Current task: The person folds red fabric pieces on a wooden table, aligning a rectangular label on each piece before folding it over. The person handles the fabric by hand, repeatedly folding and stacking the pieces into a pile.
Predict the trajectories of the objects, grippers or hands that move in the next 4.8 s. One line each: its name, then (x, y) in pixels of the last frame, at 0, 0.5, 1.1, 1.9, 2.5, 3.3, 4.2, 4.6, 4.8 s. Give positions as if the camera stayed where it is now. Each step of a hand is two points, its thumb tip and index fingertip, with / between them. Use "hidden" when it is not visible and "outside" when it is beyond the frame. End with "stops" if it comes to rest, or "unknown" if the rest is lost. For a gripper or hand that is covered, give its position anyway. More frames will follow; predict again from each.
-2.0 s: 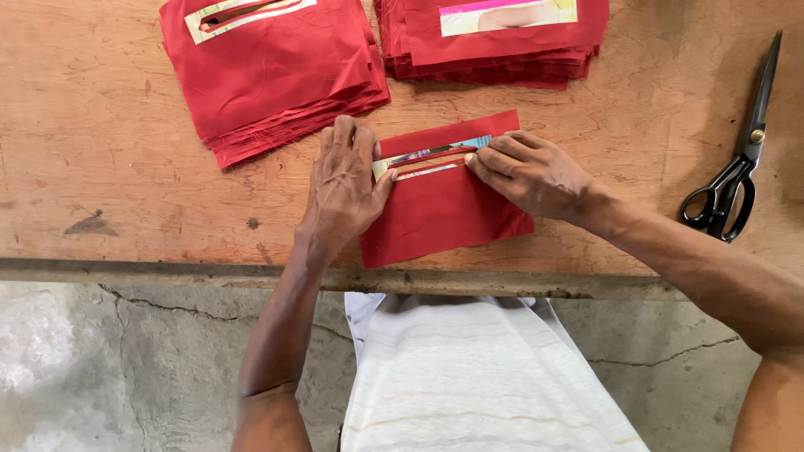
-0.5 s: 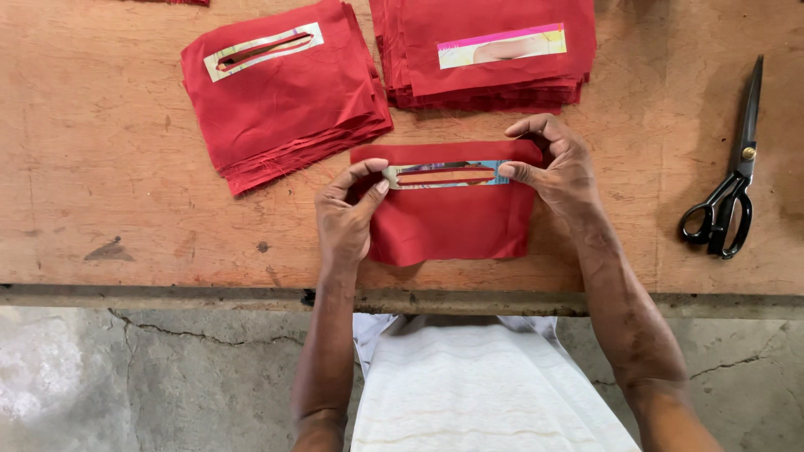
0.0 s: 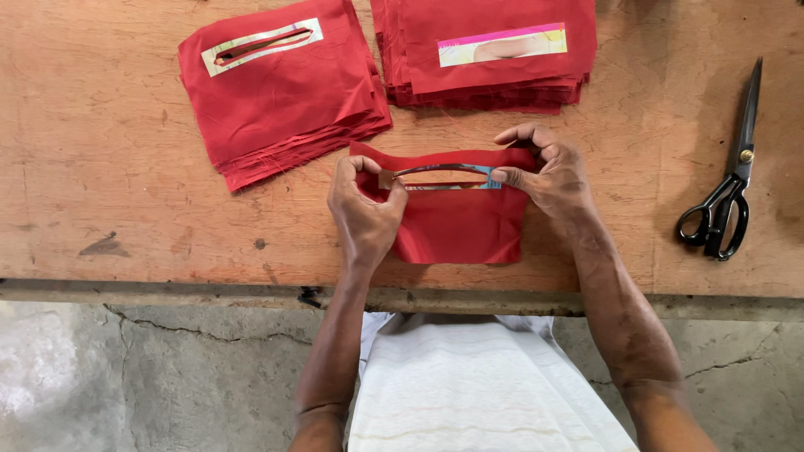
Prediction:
red fabric piece with blue patterned label: (450, 205) (445, 205) (442, 206) (412, 229) (410, 238) (410, 239) (416, 229) stops
left hand: (397, 179)/(380, 170) (391, 178)/(375, 167) (389, 185)/(360, 169) (423, 204)/(425, 186) (422, 204)/(420, 184) (422, 201)/(434, 179) (434, 197)/(435, 184) (432, 206)/(434, 195) (434, 212)/(437, 197)
right hand: (492, 176)/(503, 144) (493, 173)/(497, 136) (491, 166)/(497, 138) (448, 173)/(460, 123) (430, 196)/(430, 120) (437, 203)/(428, 136) (442, 178)/(448, 135) (450, 180)/(456, 134) (448, 173)/(460, 99)

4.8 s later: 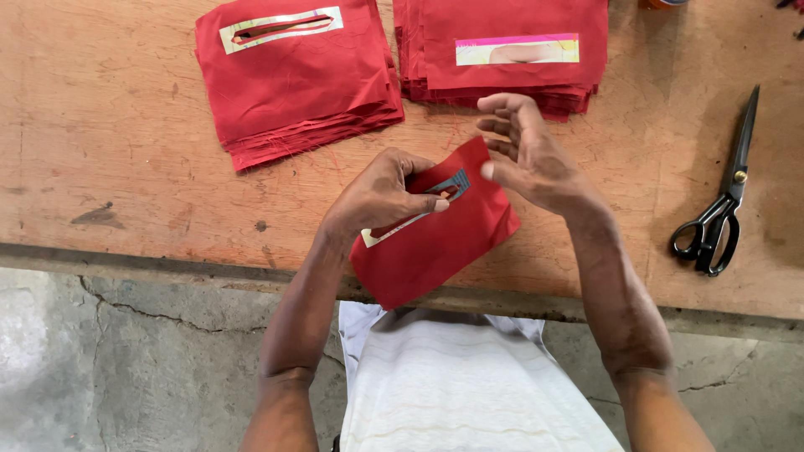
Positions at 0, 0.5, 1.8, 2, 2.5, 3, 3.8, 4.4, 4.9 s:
red fabric piece with blue patterned label: (432, 226) (443, 208) (450, 200) (454, 206) (444, 188) (297, 31) (297, 56) (297, 73) (297, 73)
red fabric piece with pink-striped label: (515, 29) (515, 29) (515, 29) (515, 29) (515, 29) (515, 29) (515, 29) (521, 16) outside
left hand: (447, 206)/(450, 193) (418, 192)/(410, 157) (394, 177)/(395, 166) (390, 182)/(400, 162) (365, 170)/(377, 168) (248, 32)/outside (244, 73)/outside (425, 125)/(442, 100) (485, 127)/(485, 86)
right hand: (465, 167)/(480, 99) (483, 164)/(491, 121) (512, 166)/(508, 147) (513, 165)/(508, 146) (541, 141)/(530, 149) (528, 150)/(504, 145) (496, 155)/(497, 147) (484, 72)/(484, 73) outside

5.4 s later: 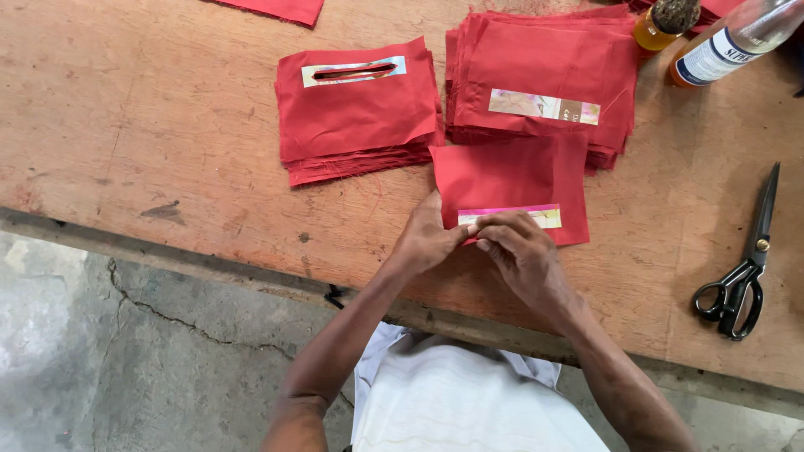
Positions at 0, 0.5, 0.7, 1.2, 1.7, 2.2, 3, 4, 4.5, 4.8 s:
left hand: (475, 228)/(463, 191) (479, 246)/(467, 192) (467, 240)/(454, 193) (447, 222)/(448, 202) (450, 232)/(450, 224) (445, 235)/(454, 226) (437, 236)/(454, 230) (458, 224)/(447, 201) (458, 224)/(442, 202) (459, 225)/(441, 207)
right hand: (482, 244)/(484, 233) (485, 241)/(479, 222) (477, 239)/(475, 218) (467, 229)/(462, 219) (477, 231)/(468, 222) (482, 237)/(468, 229) (481, 242)/(466, 229) (481, 247)/(466, 229) (493, 247)/(477, 230) (507, 245)/(491, 232)

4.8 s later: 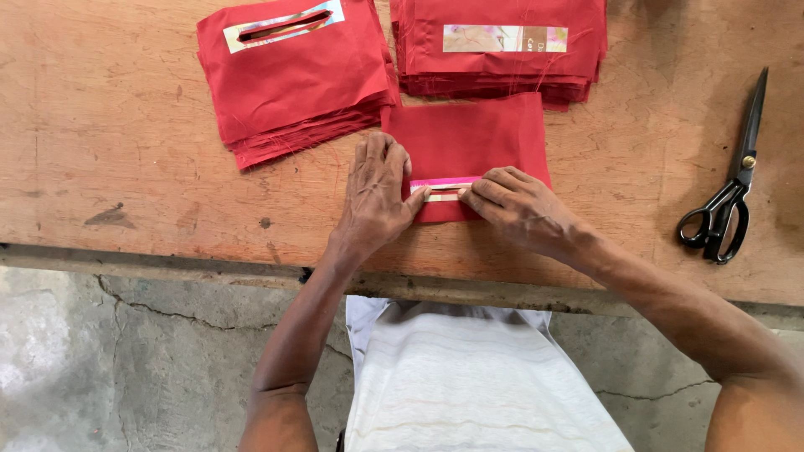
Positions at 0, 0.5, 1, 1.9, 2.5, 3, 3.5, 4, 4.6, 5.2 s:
red fabric piece with pink-striped label: (465, 156) (466, 157) (469, 156) (458, 158) (513, 241) (471, 244) (473, 189) (463, 196) stops
left hand: (429, 189)/(405, 172) (425, 191)/(404, 173) (419, 190)/(405, 178) (469, 230)/(469, 212) (443, 262)/(458, 240) (392, 212)/(377, 180) (393, 165)/(386, 152) (427, 184)/(426, 169) (425, 184)/(424, 175) (427, 184)/(426, 176)
right hand: (485, 204)/(466, 191) (514, 205)/(497, 191) (538, 204)/(517, 194) (491, 237)/(492, 228) (514, 243)/(506, 187) (541, 196)/(533, 176) (516, 159)/(534, 130) (460, 180)/(456, 163) (454, 181)/(447, 172) (459, 180)/(440, 173)

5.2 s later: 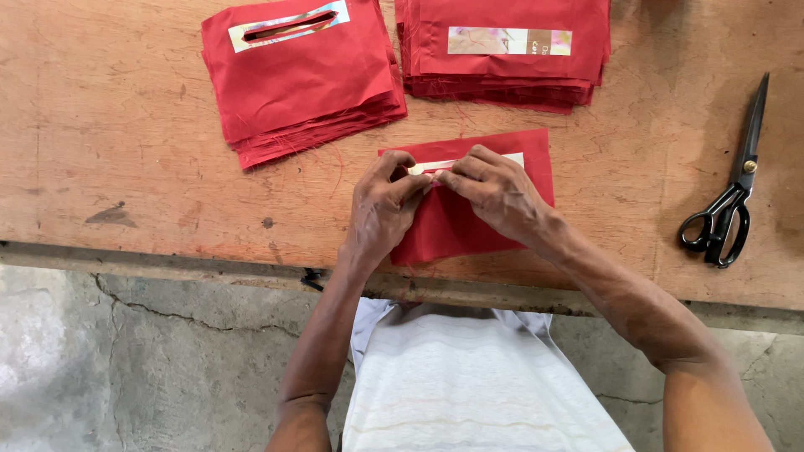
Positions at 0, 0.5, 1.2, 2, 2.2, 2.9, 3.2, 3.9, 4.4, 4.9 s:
red fabric piece with pink-striped label: (466, 198) (467, 198) (467, 198) (469, 196) (469, 197) (471, 200) (473, 202) (472, 199) (471, 193) (476, 185)
left hand: (430, 185)/(429, 176) (424, 190)/(428, 182) (422, 192)/(427, 185) (422, 171)/(419, 166) (428, 179)/(415, 161) (433, 183)/(413, 155) (430, 183)/(412, 154) (416, 185)/(410, 154) (398, 171)/(391, 166) (409, 173)/(411, 156)
right hand: (462, 181)/(443, 175) (460, 195)/(443, 178) (459, 197)/(443, 179) (458, 199)/(442, 182) (459, 198)/(442, 181) (481, 196)/(465, 179) (498, 195)/(480, 180) (537, 188)/(522, 179) (522, 187)/(541, 143) (533, 171)/(542, 139)

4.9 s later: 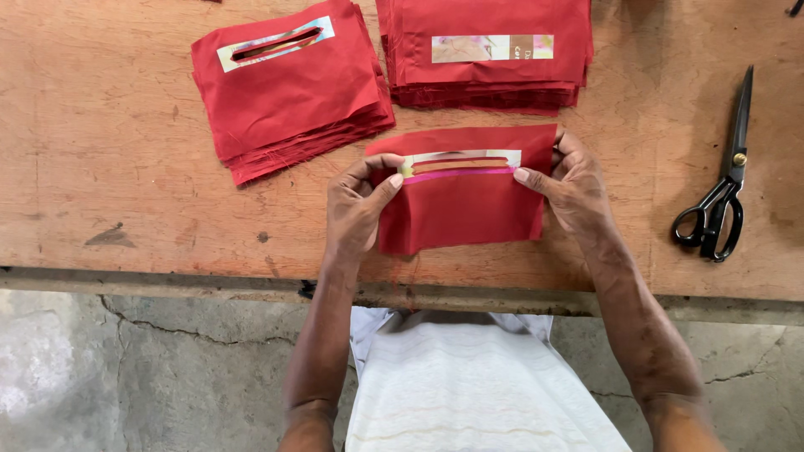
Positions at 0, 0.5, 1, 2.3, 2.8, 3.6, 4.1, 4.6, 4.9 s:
red fabric piece with pink-striped label: (462, 188) (463, 193) (456, 195) (452, 197) (435, 195) (444, 217) (442, 209) (437, 216) (440, 216)
left hand: (395, 181)/(396, 164) (410, 183)/(391, 163) (407, 172)/(389, 167) (394, 184)/(368, 167) (378, 184)/(362, 144) (457, 194)/(464, 168) (463, 171)/(470, 151) (462, 174)/(471, 156) (462, 176)/(466, 157)
right hand: (518, 172)/(525, 139) (509, 181)/(517, 145) (507, 185)/(516, 151) (509, 181)/(508, 145) (504, 162)/(503, 137) (488, 159)/(483, 139) (490, 143)/(507, 115) (467, 166)/(475, 129) (471, 161)/(478, 127)

